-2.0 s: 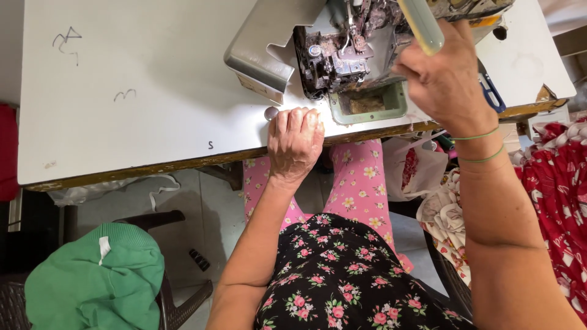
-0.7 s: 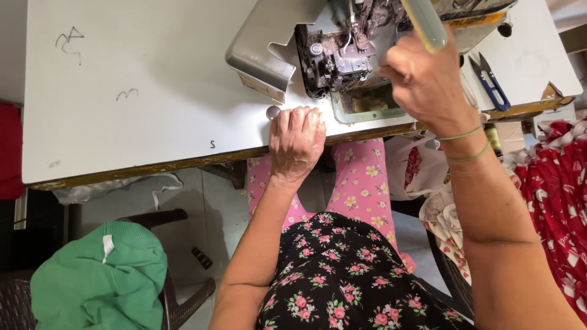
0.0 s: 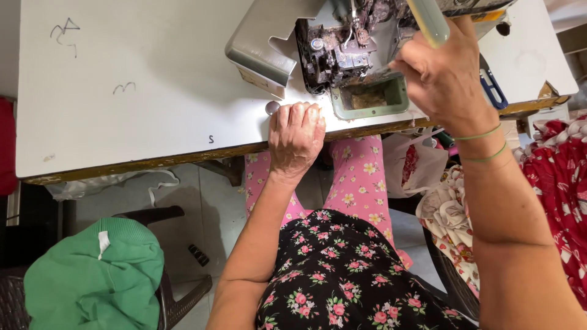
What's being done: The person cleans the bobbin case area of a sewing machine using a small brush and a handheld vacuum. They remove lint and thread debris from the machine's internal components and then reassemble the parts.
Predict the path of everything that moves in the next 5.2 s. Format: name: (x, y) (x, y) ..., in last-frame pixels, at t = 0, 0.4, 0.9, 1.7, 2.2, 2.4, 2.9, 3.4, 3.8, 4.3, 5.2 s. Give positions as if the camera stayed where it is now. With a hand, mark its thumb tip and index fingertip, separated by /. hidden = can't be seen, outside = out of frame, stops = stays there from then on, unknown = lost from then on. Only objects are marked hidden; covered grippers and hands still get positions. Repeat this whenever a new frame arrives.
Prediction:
metal tweezers: (385, 67) (394, 68) (396, 65) (405, 64) (404, 65) (397, 66) (399, 65) (389, 67) (388, 69) (398, 63) (382, 95)
right hand: (390, 61)/(418, 70) (402, 53)/(413, 59) (403, 52)/(417, 59) (409, 55)/(435, 63) (409, 52)/(422, 57) (399, 58)/(420, 61) (409, 49)/(415, 56) (387, 60)/(416, 62) (394, 59)/(412, 62) (404, 50)/(420, 55) (386, 99)/(389, 104)

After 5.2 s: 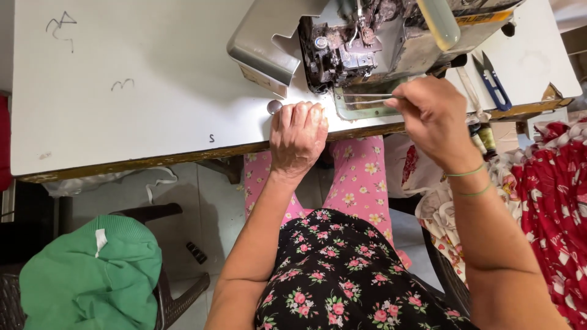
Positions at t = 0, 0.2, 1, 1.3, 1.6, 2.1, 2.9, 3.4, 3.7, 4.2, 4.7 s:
metal tweezers: (387, 96) (384, 85) (395, 76) (389, 76) (382, 85) (384, 80) (413, 91) (403, 118) (417, 76) (406, 66) (407, 64)
left hand: (323, 111)/(317, 108) (321, 111)/(319, 109) (322, 112)/(317, 109) (322, 112)/(317, 109) (321, 111)/(318, 109) (323, 112)/(320, 108) (342, 116)/(335, 101) (383, 142)/(385, 130) (363, 127)/(365, 116) (359, 126)/(359, 115) (358, 126)/(358, 116)
right hand: (390, 101)/(394, 106) (388, 77)/(402, 98) (397, 70)/(410, 87) (392, 74)/(408, 93) (386, 82)/(398, 93) (382, 77)/(396, 91) (414, 87)/(424, 97) (407, 119)/(413, 122) (424, 68)/(441, 91) (407, 56)/(432, 57) (415, 53)/(430, 61)

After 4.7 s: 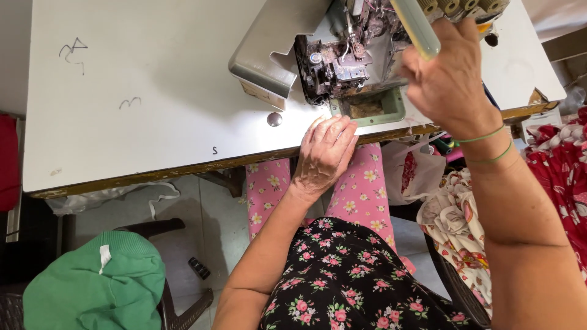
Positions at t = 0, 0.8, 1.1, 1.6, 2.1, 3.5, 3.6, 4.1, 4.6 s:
metal tweezers: (398, 74) (378, 136) (418, 132) (389, 151) (368, 91) (310, 56) (314, 56) (374, 78) (390, 128)
left hand: (356, 133)/(355, 124) (365, 135)/(373, 112) (366, 121)/(364, 111) (348, 142)/(340, 118) (297, 112)/(289, 104) (287, 110)/(282, 116) (283, 107)/(281, 119) (302, 109)/(295, 107) (304, 112)/(304, 104)
right hand: (406, 64)/(420, 71) (377, 139)/(388, 154) (422, 142)/(427, 133) (389, 160)/(400, 148) (354, 93)/(362, 82) (308, 48)/(312, 52) (310, 47)/(317, 52) (380, 72)/(382, 76) (391, 121)/(386, 145)

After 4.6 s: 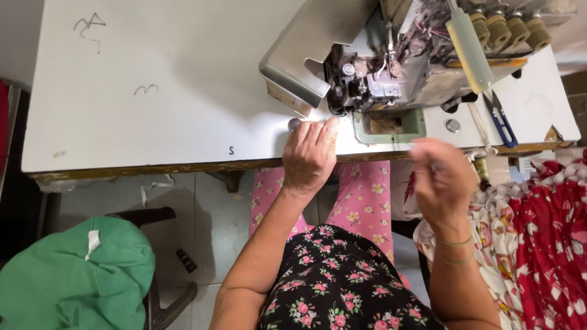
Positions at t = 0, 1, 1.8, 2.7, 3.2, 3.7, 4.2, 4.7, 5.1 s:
metal tweezers: (420, 154) (421, 125) (360, 62) (357, 62) (366, 64) (366, 61) (385, 72) (383, 132) (390, 138)
left hand: (333, 127)/(334, 119) (334, 131)/(340, 121) (338, 121)/(337, 114) (346, 126)/(339, 111) (344, 124)/(338, 112) (345, 127)/(342, 113) (348, 123)/(343, 115) (364, 123)/(355, 103) (355, 115)/(351, 118)
right hand: (423, 148)/(414, 171) (436, 136)/(440, 131) (358, 51)/(361, 56) (353, 53)/(359, 59) (365, 53)/(371, 57) (355, 50)/(359, 56) (384, 62)/(384, 65) (385, 131)/(386, 128) (394, 136)/(391, 136)

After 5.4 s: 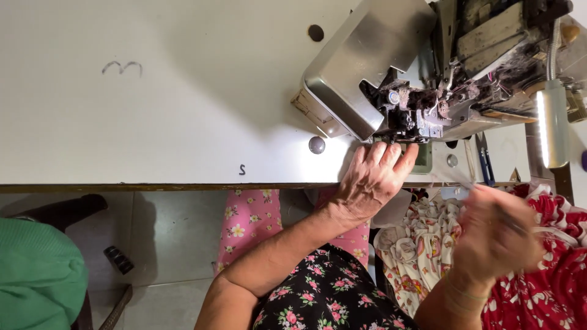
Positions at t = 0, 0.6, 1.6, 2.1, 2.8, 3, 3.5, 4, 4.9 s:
metal tweezers: (482, 194) (459, 143) (454, 135) (505, 195) (508, 165) (502, 144) (484, 82) (433, 74) (433, 75)
left hand: (400, 153)/(413, 144) (389, 154)/(391, 157) (390, 154)/(388, 159) (396, 148)/(395, 148) (391, 158)/(394, 158) (390, 155)/(392, 157) (384, 151)/(387, 155) (383, 154)/(385, 159) (385, 155)/(386, 160)
right hand: (486, 192)/(484, 195) (458, 130)/(459, 134) (455, 126)/(454, 131) (515, 191)/(509, 193) (517, 167)/(511, 166) (499, 131)/(498, 134) (475, 89)/(466, 90) (419, 75)/(420, 78) (425, 72)/(426, 79)

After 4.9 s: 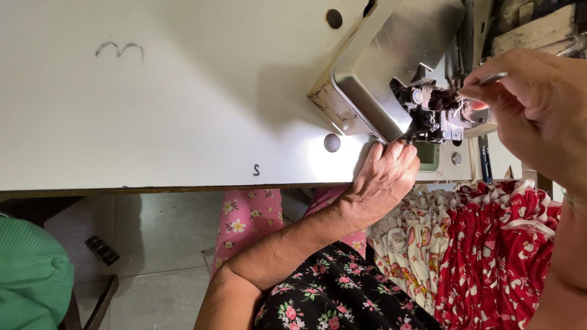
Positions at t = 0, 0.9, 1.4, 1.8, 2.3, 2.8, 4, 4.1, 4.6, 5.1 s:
metal tweezers: (479, 85) (528, 120) (473, 94) (480, 91) (483, 92) (478, 95) (518, 196) (493, 195) (491, 204) (491, 204)
left hand: (404, 160)/(404, 165) (403, 162)/(405, 168) (403, 162)/(404, 170) (404, 163)/(405, 171) (403, 162)/(406, 170) (403, 164)/(405, 172) (413, 158)/(408, 168) (414, 159)/(419, 155) (420, 164)/(423, 170) (434, 173)/(434, 174)
right hand: (470, 81)/(469, 88) (530, 116)/(515, 112) (467, 94)/(468, 94) (470, 90)/(469, 98) (473, 88)/(471, 96) (468, 95)/(466, 99) (506, 199)/(513, 190) (489, 191)/(492, 191) (489, 201)/(493, 198) (492, 200)/(492, 200)

